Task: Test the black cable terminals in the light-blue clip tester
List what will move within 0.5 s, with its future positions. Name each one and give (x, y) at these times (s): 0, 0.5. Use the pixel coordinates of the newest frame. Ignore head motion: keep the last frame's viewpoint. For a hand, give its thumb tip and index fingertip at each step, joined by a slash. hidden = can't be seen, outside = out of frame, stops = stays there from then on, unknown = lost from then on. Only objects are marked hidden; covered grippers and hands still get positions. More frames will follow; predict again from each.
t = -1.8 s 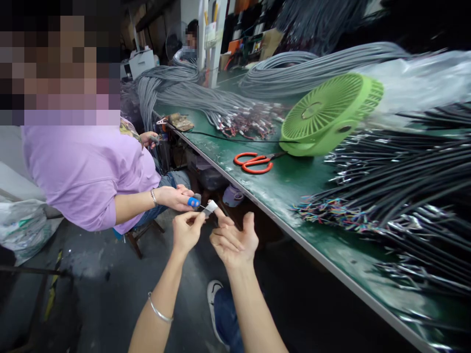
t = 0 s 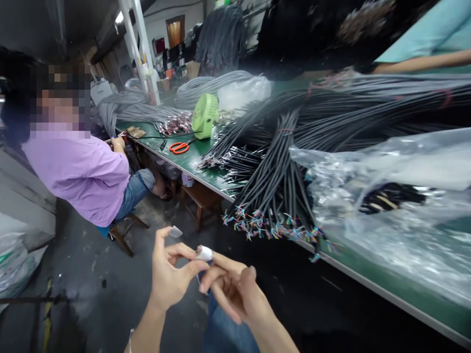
small grey-white tape piece: (175, 232) (201, 237)
white tape strip: (205, 254) (228, 291)
left hand: (206, 261)/(180, 234) (213, 269)/(199, 235)
right hand: (240, 267)/(194, 253) (238, 274)/(214, 300)

